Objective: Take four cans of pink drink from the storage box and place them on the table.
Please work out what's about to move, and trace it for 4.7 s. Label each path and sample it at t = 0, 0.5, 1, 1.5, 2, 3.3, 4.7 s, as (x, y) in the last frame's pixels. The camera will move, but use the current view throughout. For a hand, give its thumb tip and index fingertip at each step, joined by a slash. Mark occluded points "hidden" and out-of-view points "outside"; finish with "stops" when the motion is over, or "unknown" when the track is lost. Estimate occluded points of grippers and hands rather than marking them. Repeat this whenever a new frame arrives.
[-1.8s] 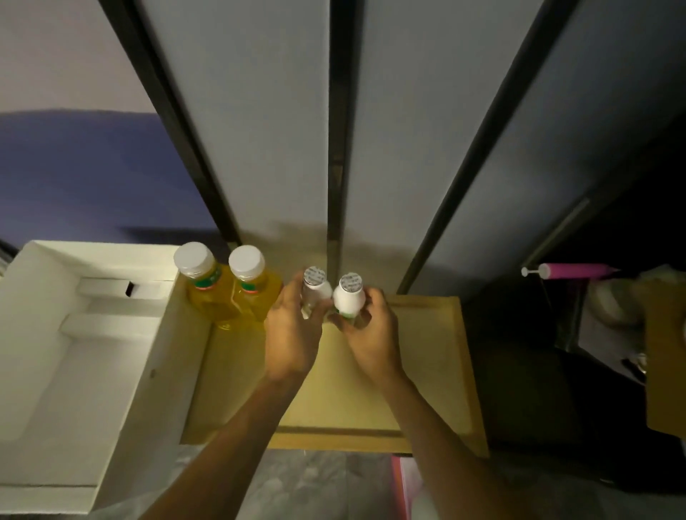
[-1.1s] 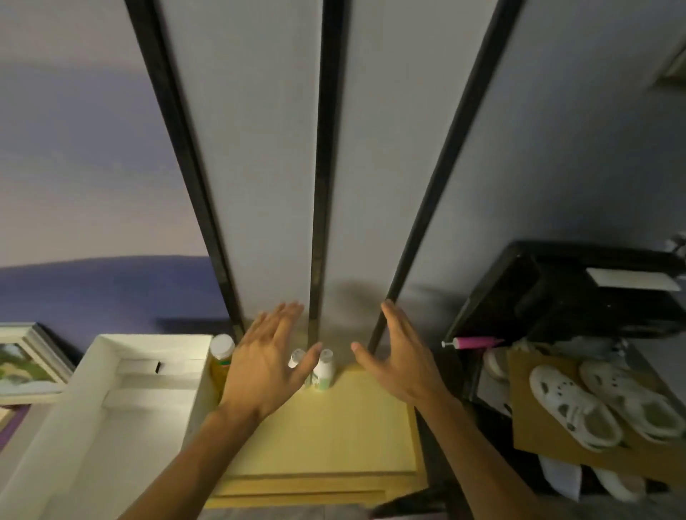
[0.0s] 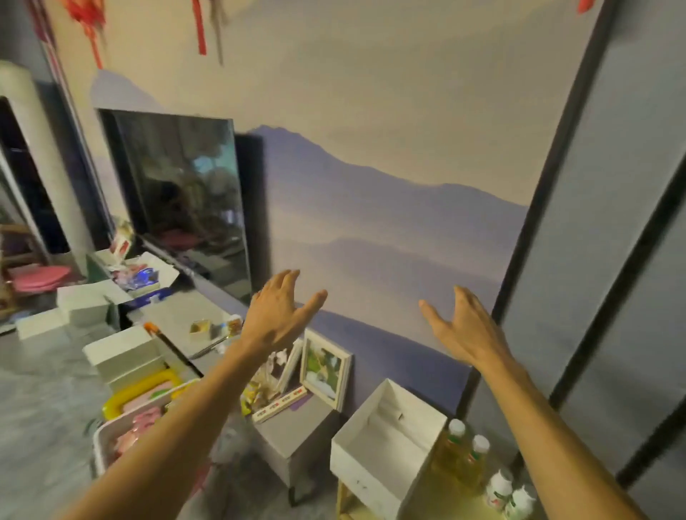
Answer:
four-pack of pink cans: (141, 423) (141, 423) (141, 423) (141, 423) (151, 431) (203, 278) (500, 491)
left hand: (325, 289)/(298, 267) (88, 320)/(57, 313) (86, 340)/(59, 347) (140, 394)/(119, 413) (169, 428)/(135, 447) (180, 307)/(186, 273) (467, 490)/(481, 447)
right hand: (423, 302)/(460, 282) (176, 314)/(214, 288) (128, 330)/(152, 307) (155, 390)/(144, 381) (169, 418)/(131, 423) (218, 293)/(232, 259) outside/(548, 494)

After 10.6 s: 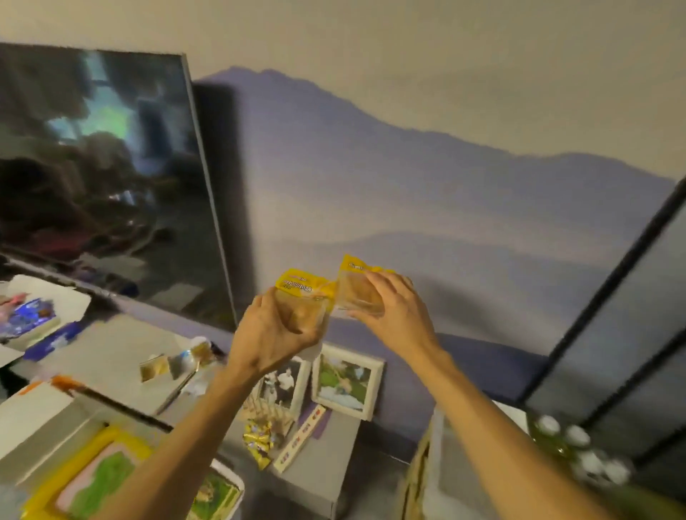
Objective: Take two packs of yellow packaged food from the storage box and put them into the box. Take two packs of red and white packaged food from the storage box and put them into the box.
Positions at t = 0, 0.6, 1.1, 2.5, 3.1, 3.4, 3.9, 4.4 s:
yellow pastry pack: (302, 305) (501, 344) (471, 403) (462, 420) stops
yellow pastry pack: (360, 286) (563, 355) (510, 426) (504, 437) stops
left hand: (327, 320)/(288, 300) (541, 367)/(483, 331) (503, 420)/(460, 392) (526, 316)/(487, 281) (405, 293)/(347, 256) (195, 380)/(123, 354) (4, 504)/outside outside
right hand: (350, 311)/(369, 272) (552, 380)/(574, 346) (501, 448)/(512, 422) (566, 332)/(608, 309) (469, 289)/(498, 246) (287, 352)/(311, 289) (62, 475)/(93, 403) outside

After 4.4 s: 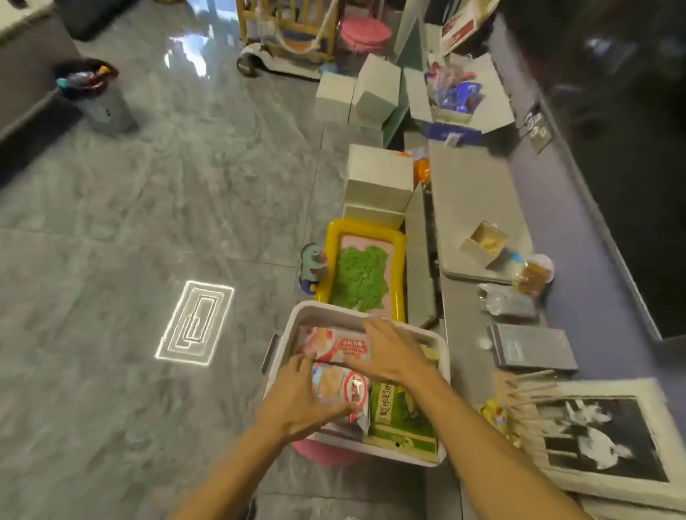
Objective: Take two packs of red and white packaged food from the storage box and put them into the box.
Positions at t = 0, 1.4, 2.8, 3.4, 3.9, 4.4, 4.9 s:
white snack pack with red oval logo: (340, 393) (363, 334) hidden hidden outside hidden hidden
long red and white snack pack: (337, 345) (383, 242) hidden hidden hidden hidden hidden
left hand: (360, 405)/(324, 352) (358, 359)/(336, 280) unknown
right hand: (341, 353)/(360, 321) (383, 293)/(408, 219) unknown

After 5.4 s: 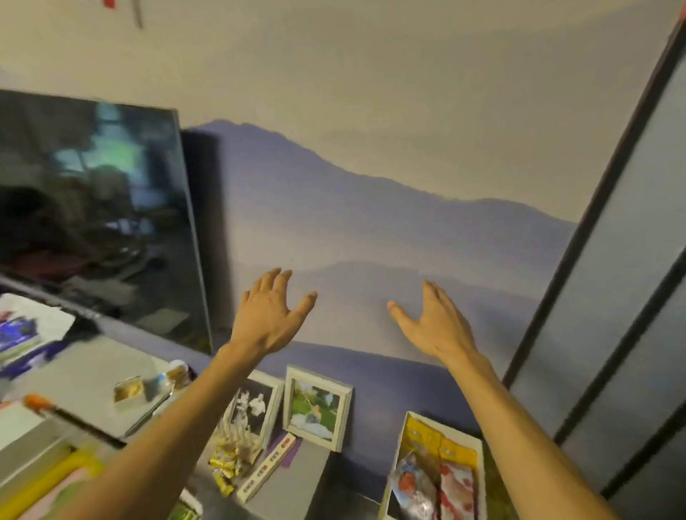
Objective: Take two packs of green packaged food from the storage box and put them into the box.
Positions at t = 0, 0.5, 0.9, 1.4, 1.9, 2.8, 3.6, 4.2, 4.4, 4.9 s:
green sunflower seed bag: outside outside outside outside outside outside outside (218, 324) (308, 338) (430, 406)
green-edged cracker pack: hidden outside outside outside outside (129, 518) (108, 335) (296, 330) (382, 355) (495, 435)
left hand: (314, 290)/(290, 268) (60, 372)/(17, 359) (15, 438)/outside (125, 519)/outside outside outside outside (205, 334)/(199, 310) (295, 349)/(289, 322) (419, 413)/(406, 388)
right hand: (392, 302)/(428, 275) (168, 347)/(204, 301) (82, 418)/(115, 375) (129, 504)/(140, 474) outside/(115, 515) outside/(125, 502) (100, 322)/(123, 321) (308, 314)/(317, 321) (396, 340)/(402, 348) (499, 417)/(510, 430)

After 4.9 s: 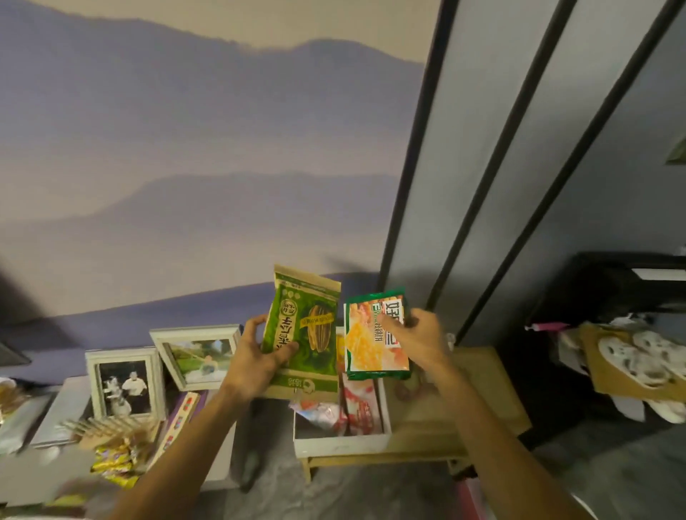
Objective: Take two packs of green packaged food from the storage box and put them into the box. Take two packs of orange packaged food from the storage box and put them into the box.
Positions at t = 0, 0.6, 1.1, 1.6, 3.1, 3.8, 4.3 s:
green sunflower seed bag: (304, 335) (318, 372) (313, 377) (313, 377) hidden hidden hidden
green-edged cracker pack: (376, 336) (359, 372) (358, 374) (358, 374) hidden hidden hidden
left hand: (295, 345)/(276, 322) (314, 384)/(299, 366) (318, 350)/(288, 325) (261, 214)/(233, 188) outside outside outside
right hand: (378, 315)/(390, 322) (358, 361)/(368, 364) (360, 344)/(387, 325) (387, 227)/(445, 197) outside outside outside

